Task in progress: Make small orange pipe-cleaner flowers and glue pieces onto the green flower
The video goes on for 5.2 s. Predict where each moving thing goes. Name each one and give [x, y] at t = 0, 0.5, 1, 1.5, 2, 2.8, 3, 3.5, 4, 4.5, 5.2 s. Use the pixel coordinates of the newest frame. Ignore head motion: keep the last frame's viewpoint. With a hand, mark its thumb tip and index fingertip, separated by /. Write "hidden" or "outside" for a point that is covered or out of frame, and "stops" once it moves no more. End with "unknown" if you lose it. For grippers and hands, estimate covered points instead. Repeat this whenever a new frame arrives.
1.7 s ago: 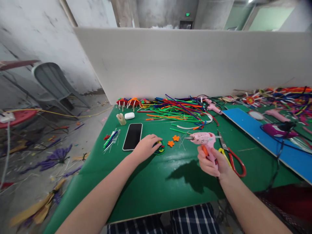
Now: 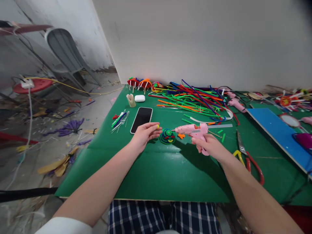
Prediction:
right hand: [191, 139]/[198, 149] [191, 139]/[195, 148] [190, 139]/[194, 148] [190, 139]/[194, 147] [190, 139]/[192, 146] [189, 140]/[197, 150] stops

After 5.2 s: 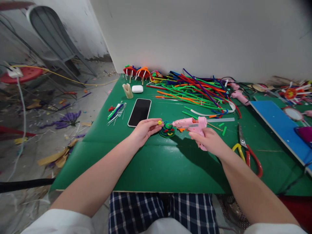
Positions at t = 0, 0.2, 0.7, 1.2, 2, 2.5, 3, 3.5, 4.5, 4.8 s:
pink hot glue gun: [195, 125] [194, 125] [195, 126] [196, 126] [222, 124] [190, 158] stops
small yellow pipe-cleaner ball: [159, 122] [159, 122] [160, 123] [159, 122] [161, 121] [163, 121] [166, 123] [168, 121] [167, 124] [168, 125]
left hand: [159, 123]/[162, 120] [159, 123]/[162, 120] [159, 122]/[161, 120] [158, 121]/[161, 119] [162, 121]/[161, 118] [165, 122]/[164, 120] [166, 125]/[166, 113] [165, 125]/[166, 114] [160, 128]/[167, 126] [161, 127]/[167, 125]
right hand: [189, 133]/[198, 143] [189, 134]/[197, 143] [189, 133]/[198, 143] [191, 133]/[200, 144] [214, 132]/[208, 133] [197, 163]/[194, 147] [176, 124]/[172, 120] [170, 121]/[169, 122] [170, 124]/[169, 125] [171, 125]/[170, 125]

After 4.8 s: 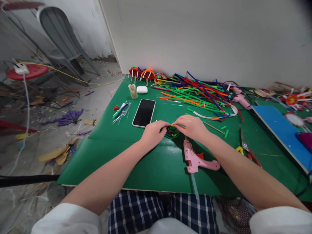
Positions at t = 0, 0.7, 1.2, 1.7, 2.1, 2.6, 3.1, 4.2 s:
right hand: [175, 125]/[174, 126] [175, 125]/[174, 126] [174, 126]/[173, 126] [176, 124]/[175, 124] [174, 126]/[173, 126] [173, 125]/[174, 126] [175, 126]/[174, 126] [210, 128]/[208, 126]

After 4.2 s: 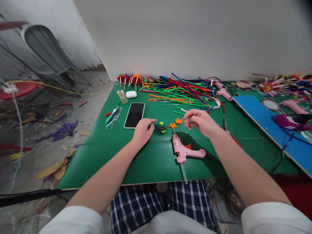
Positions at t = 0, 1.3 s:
left hand: [152, 124]/[157, 121] [160, 133]/[159, 131]
right hand: [189, 120]/[186, 118] [192, 158]/[190, 148]

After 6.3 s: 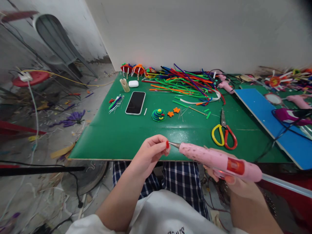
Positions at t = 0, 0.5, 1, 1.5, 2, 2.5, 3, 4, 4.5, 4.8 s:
pink hot glue gun: hidden hidden [207, 142] [198, 137] [199, 137] [199, 136] [199, 137] [193, 130] [191, 129] [191, 129]
small red pipe-cleaner piece: [167, 144] [166, 142] [147, 109] hidden hidden hidden hidden hidden hidden hidden
left hand: [168, 143]/[166, 148] [166, 142]/[165, 146] [146, 110]/[146, 111] [156, 115]/[154, 116] [158, 115]/[155, 116] [158, 115]/[156, 117] [154, 115]/[153, 113] [161, 123]/[159, 107] [160, 121]/[160, 106] [159, 121]/[161, 107]

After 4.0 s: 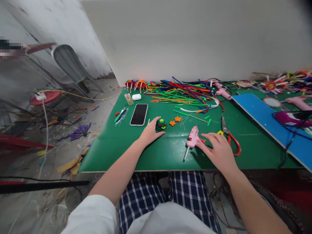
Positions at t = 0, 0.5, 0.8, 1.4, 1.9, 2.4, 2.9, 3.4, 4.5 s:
small red pipe-cleaner piece: hidden hidden hidden [169, 133] [167, 147] [161, 147] [163, 150] [169, 147] [167, 146]
left hand: [164, 132]/[161, 117] [163, 131]/[162, 116] [162, 130]/[163, 117] [162, 135]/[163, 126] [170, 151]/[171, 143] [163, 152]/[163, 144] [166, 154]/[165, 146] [170, 152]/[170, 143] [169, 150]/[170, 143]
right hand: [199, 143]/[202, 135] [167, 125]/[167, 124] [167, 124]/[167, 125] [170, 133]/[170, 134] [168, 145]/[167, 149] [176, 144]/[179, 144] [176, 145]/[179, 144] [173, 145]/[174, 139] [173, 146]/[172, 142]

